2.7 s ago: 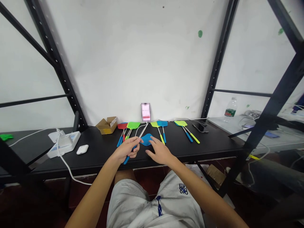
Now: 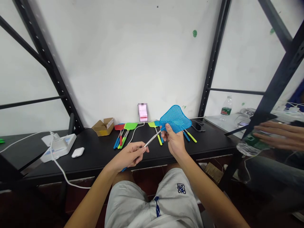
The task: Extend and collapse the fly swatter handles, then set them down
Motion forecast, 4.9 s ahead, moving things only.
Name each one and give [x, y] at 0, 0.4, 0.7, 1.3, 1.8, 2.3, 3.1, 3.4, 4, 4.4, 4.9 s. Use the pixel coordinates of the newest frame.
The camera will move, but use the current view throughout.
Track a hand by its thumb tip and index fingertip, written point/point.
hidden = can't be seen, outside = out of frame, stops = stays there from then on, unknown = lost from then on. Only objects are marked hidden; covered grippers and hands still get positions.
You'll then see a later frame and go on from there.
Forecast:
blue fly swatter head: [175, 119] [174, 120] [173, 120] [173, 121] [170, 122] [163, 124] [167, 122] [164, 124] [168, 127] [172, 126] [176, 126]
telescopic swatter handle with blue grip: [143, 149] [143, 149] [144, 149] [146, 149] [148, 149] [147, 157] [156, 152] [150, 154] [146, 148] stops
left hand: [146, 148]/[148, 153] [147, 149]/[149, 154] [149, 149]/[149, 155] [151, 150]/[150, 156] [153, 148]/[152, 154] [155, 146]/[155, 151] [160, 153]/[160, 161] [157, 148]/[156, 154] [150, 149]/[147, 155] [146, 149]/[143, 156] [144, 150]/[139, 157]
right hand: [167, 124]/[165, 126] [167, 124]/[163, 129] [166, 125]/[163, 130] [165, 126]/[161, 132] [163, 128]/[159, 133] [154, 133]/[153, 139] [161, 129]/[161, 135] [158, 131]/[157, 138] [159, 131]/[157, 136] [162, 129]/[161, 134] [166, 126]/[164, 132]

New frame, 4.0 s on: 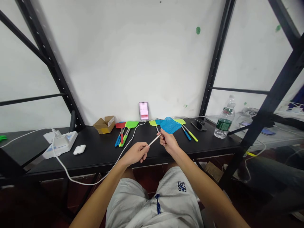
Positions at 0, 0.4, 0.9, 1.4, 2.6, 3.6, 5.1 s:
blue fly swatter head: [170, 125] [174, 125] [178, 124] [177, 126] [170, 129] [164, 115] [165, 122]
telescopic swatter handle with blue grip: [148, 146] [147, 145] [147, 144] [147, 139] [145, 144] [159, 143] [167, 134]
left hand: [151, 147]/[148, 153] [148, 147]/[145, 154] [145, 148]/[141, 155] [141, 143]/[142, 144] [145, 145]/[146, 146] [149, 143]/[149, 145] [144, 143]/[145, 146]
right hand: [161, 129]/[159, 134] [164, 127]/[163, 132] [168, 125]/[166, 131] [170, 126]/[168, 129] [161, 131]/[158, 136] [159, 129]/[160, 134] [185, 128]/[187, 128]

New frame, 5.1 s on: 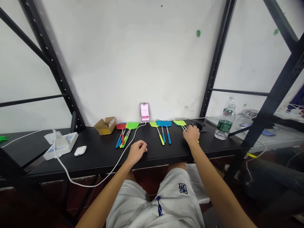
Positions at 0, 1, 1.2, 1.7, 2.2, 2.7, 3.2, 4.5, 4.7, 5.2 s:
neon yellow fly swatter head: [180, 123] [172, 110] [161, 114] [157, 115] [158, 114] [143, 116] [128, 126] [160, 132] [160, 132] [157, 130]
telescopic swatter handle with neon yellow grip: [191, 134] [179, 128] [170, 127] [168, 127] [168, 126] [160, 131] [148, 141] [138, 163] stops
left hand: [146, 144]/[147, 147] [159, 140]/[155, 140] [161, 132]/[158, 132] [165, 132]/[163, 132] [166, 130]/[163, 132] [154, 140]/[155, 141] [150, 141]/[152, 146] [153, 144]/[152, 150] [152, 144]/[150, 150] [151, 143]/[149, 149]
right hand: [186, 129]/[188, 129] [179, 128]/[180, 129] [169, 129]/[171, 131] [167, 129]/[168, 130] [168, 127]/[168, 130] [161, 133]/[161, 137] [149, 144]/[151, 148] [152, 138]/[153, 144] [153, 136]/[154, 143] [155, 134]/[155, 138]

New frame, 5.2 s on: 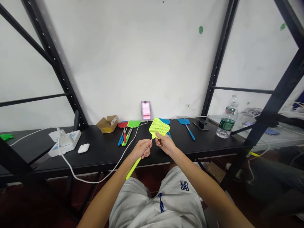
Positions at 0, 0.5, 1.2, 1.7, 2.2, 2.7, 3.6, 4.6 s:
neon yellow fly swatter head: [159, 128] [160, 128] [165, 125] [155, 135] stops
telescopic swatter handle with neon yellow grip: [139, 160] [141, 161] [139, 161] [140, 159] [143, 157] [145, 152] [164, 133] [169, 130]
left hand: [153, 141]/[151, 147] [153, 141]/[154, 146] [152, 141]/[151, 147] [148, 137]/[149, 141] [144, 135]/[145, 139] [145, 135]/[147, 137] [157, 141]/[159, 147] [153, 138]/[156, 145]
right hand: [156, 132]/[157, 136] [156, 132]/[158, 137] [162, 128]/[162, 132] [157, 135]/[160, 137] [150, 140]/[152, 148] [143, 152]/[148, 154] [166, 125]/[163, 131] [182, 117]/[180, 123]

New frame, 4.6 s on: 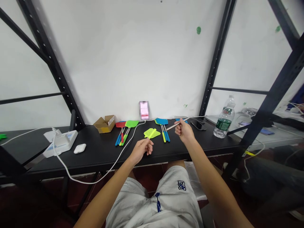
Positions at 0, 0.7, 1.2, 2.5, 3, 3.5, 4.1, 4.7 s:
telescopic swatter handle with neon yellow grip: [166, 130] [153, 136] [153, 136] [156, 134] [157, 136] [155, 137] [153, 137] [154, 141]
left hand: [150, 138]/[153, 145] [141, 140]/[141, 145] [143, 141]/[141, 146] [141, 140]/[142, 142] [143, 141]/[144, 143] [149, 143]/[149, 136] [161, 154]/[165, 150] [151, 146]/[153, 144]
right hand: [179, 117]/[177, 123] [158, 134]/[157, 135] [158, 132]/[156, 136] [169, 128]/[164, 133] [171, 128]/[168, 134] [161, 129]/[157, 137] [160, 129]/[156, 137] [159, 129]/[155, 140]

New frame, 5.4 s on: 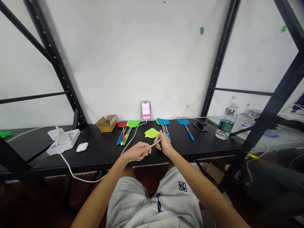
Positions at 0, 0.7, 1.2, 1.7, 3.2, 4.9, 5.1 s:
neon yellow fly swatter head: [152, 133] [149, 133] [150, 132] [149, 135] [173, 130] [168, 132] [165, 124]
telescopic swatter handle with neon yellow grip: [153, 144] [140, 139] [139, 140] [139, 139] [148, 147] [146, 149] [145, 145]
left hand: [152, 146]/[150, 154] [142, 136]/[143, 139] [141, 136]/[142, 139] [141, 136]/[142, 139] [151, 146]/[151, 151] [150, 147]/[149, 152] [149, 142]/[149, 147]
right hand: [161, 130]/[156, 142] [149, 129]/[152, 130] [145, 135]/[155, 130] [148, 136]/[154, 133] [182, 123]/[178, 130] [175, 125]/[176, 132] unknown

